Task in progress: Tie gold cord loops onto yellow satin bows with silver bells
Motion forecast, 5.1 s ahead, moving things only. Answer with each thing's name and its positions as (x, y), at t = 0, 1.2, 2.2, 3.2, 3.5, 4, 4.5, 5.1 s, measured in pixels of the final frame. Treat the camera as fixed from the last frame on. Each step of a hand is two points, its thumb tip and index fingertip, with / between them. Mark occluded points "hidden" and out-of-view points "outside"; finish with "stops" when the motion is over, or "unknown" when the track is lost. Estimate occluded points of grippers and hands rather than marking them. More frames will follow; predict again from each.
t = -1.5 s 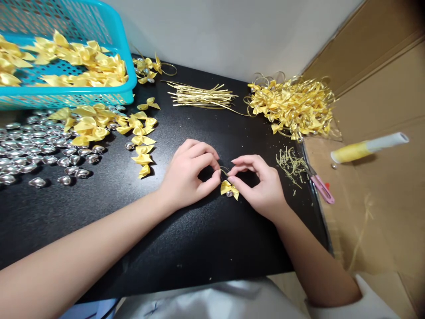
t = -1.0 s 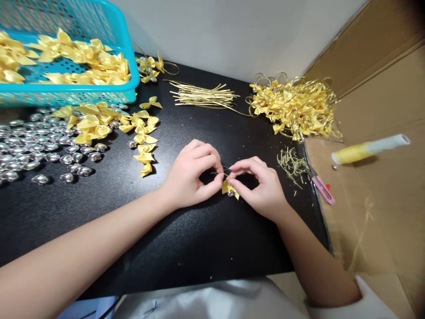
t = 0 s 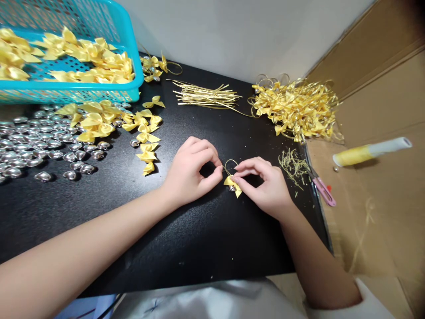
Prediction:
yellow satin bow with silver bell and gold loop: (233, 184) (236, 176) (236, 176) (236, 176) (236, 175) (236, 176) (231, 173) (229, 169)
pink thread snips: (323, 188) (323, 188) (322, 175) (254, 170) (267, 164) (320, 167) (333, 175) (333, 175)
short piece of gold cord: hidden (227, 168) (224, 163) (224, 161) (222, 158) (220, 148) (212, 146) (212, 146)
left hand: (221, 166)/(220, 171) (225, 170)/(219, 174) (224, 164)/(219, 169) (222, 162)/(219, 167) (217, 156)/(214, 162) (218, 160)/(216, 156) (223, 167)/(217, 173) (230, 175)/(211, 173)
right hand: (235, 177)/(235, 172) (248, 169)/(246, 163) (309, 177)/(309, 170) (257, 174)/(258, 176) (272, 171)/(269, 168) (310, 168)/(315, 167) (232, 170)/(237, 165) (232, 166)/(229, 172)

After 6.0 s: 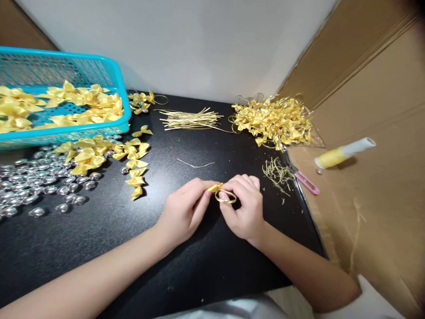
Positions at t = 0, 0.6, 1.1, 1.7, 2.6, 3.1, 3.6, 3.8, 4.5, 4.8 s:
left hand: (209, 192)/(219, 190) (213, 196)/(215, 199) (212, 195)/(212, 204) (215, 195)/(212, 206) (215, 194)/(210, 211) (215, 197)/(208, 212) (214, 197)/(213, 208) (215, 198)/(214, 207) (217, 196)/(211, 209) (213, 191)/(207, 211)
right hand: (222, 191)/(220, 197) (220, 192)/(222, 202) (223, 191)/(222, 200) (221, 194)/(224, 199) (227, 194)/(223, 203) (228, 194)/(231, 206) (232, 198)/(230, 206) (226, 197)/(225, 203) (226, 194)/(232, 207) (218, 202)/(222, 205)

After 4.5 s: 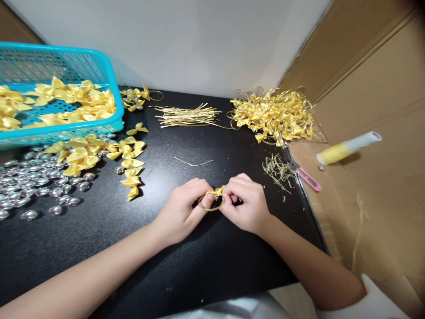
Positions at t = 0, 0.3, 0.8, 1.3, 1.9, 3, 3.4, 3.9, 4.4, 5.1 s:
yellow satin bow with silver bell and gold loop: (218, 192) (213, 196) (214, 191) (278, 123) hidden hidden hidden hidden hidden hidden
short piece of gold cord: (193, 164) (193, 164) (193, 164) (193, 164) (193, 164) (180, 159) (186, 163) (198, 175) (202, 185) (213, 179)
left hand: (215, 195)/(209, 209) (211, 190)/(205, 210) (209, 185)/(203, 205) (215, 195)/(206, 205) (213, 199)/(206, 208) (178, 164)/(182, 152) (187, 166)/(183, 169) (187, 179)/(184, 182) (208, 199)/(215, 177) (207, 174)/(210, 171)
right hand: (225, 193)/(231, 206) (217, 201)/(221, 204) (226, 186)/(224, 200) (280, 121)/(271, 130) (254, 97)/(258, 98) (184, 161)/(185, 166) (186, 160)/(185, 163) (211, 176)/(210, 179) (216, 180)/(217, 187) (218, 180)/(217, 187)

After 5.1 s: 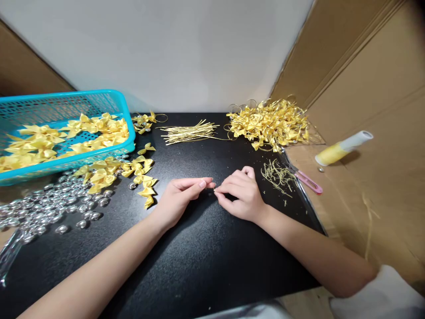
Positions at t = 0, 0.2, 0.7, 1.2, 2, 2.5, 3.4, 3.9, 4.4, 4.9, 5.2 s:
short piece of gold cord: (214, 188) (214, 189) (211, 191) (214, 194) (210, 191) (209, 189) (202, 185) (201, 188) (203, 191) (207, 191) (205, 188)
left hand: (207, 183)/(211, 181) (212, 188)/(215, 185) (208, 184)/(212, 182) (217, 198)/(218, 203) (209, 192)/(209, 201) (208, 191)/(205, 203) (202, 187)/(204, 193) (204, 192)/(205, 196) (202, 193)/(205, 198) (207, 191)/(209, 198) (203, 187)/(206, 196)
right hand: (218, 188)/(218, 196) (217, 190)/(219, 199) (214, 194)/(215, 199) (215, 190)/(216, 195) (211, 194)/(218, 198) (217, 191)/(214, 196) (214, 195)/(201, 187) (211, 194)/(199, 190) (212, 192)/(201, 192) (215, 192)/(209, 197) (216, 201)/(203, 191)

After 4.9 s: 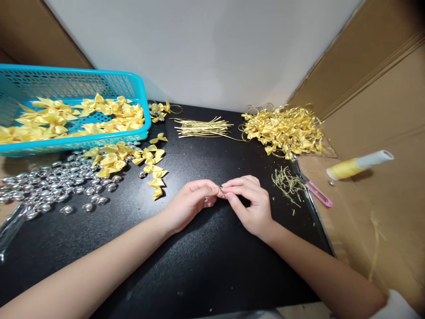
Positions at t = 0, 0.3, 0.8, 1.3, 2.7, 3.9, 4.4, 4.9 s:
short piece of gold cord: (221, 190) (220, 186) (218, 191) (222, 193) (227, 193) (227, 195) (224, 193) (217, 181)
left hand: (220, 190)/(221, 197) (217, 186)/(218, 194) (216, 188)/(216, 197) (220, 186)/(225, 194) (227, 197)/(227, 202) (226, 199)/(225, 201) (224, 196)/(222, 200) (218, 184)/(217, 191)
right hand: (228, 192)/(221, 196) (228, 201)/(217, 189) (230, 201)/(219, 199) (227, 192)/(227, 192) (230, 190)/(232, 191) (228, 195)/(228, 195) (224, 194)/(230, 197) (221, 201)/(216, 193)

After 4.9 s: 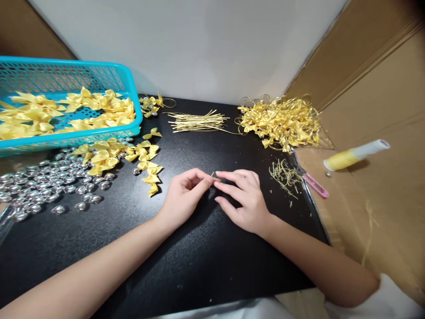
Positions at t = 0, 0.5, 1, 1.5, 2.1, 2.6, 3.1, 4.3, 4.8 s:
short piece of gold cord: (213, 175) (209, 171) (210, 172) (215, 190) (214, 203) (217, 203) (220, 199) (222, 199) (219, 206)
left hand: (215, 179)/(214, 185) (211, 175)/(208, 182) (209, 177)/(207, 184) (217, 191)/(214, 199) (218, 206)/(210, 213) (219, 204)/(216, 212) (220, 198)/(217, 203) (216, 203)/(214, 210) (216, 212)/(216, 217)
right hand: (218, 196)/(213, 188) (212, 205)/(207, 177) (211, 208)/(207, 174) (226, 192)/(215, 191) (215, 207)/(215, 205) (215, 205)/(222, 207) (220, 201)/(227, 199) (224, 206)/(230, 193) (220, 208)/(221, 199)

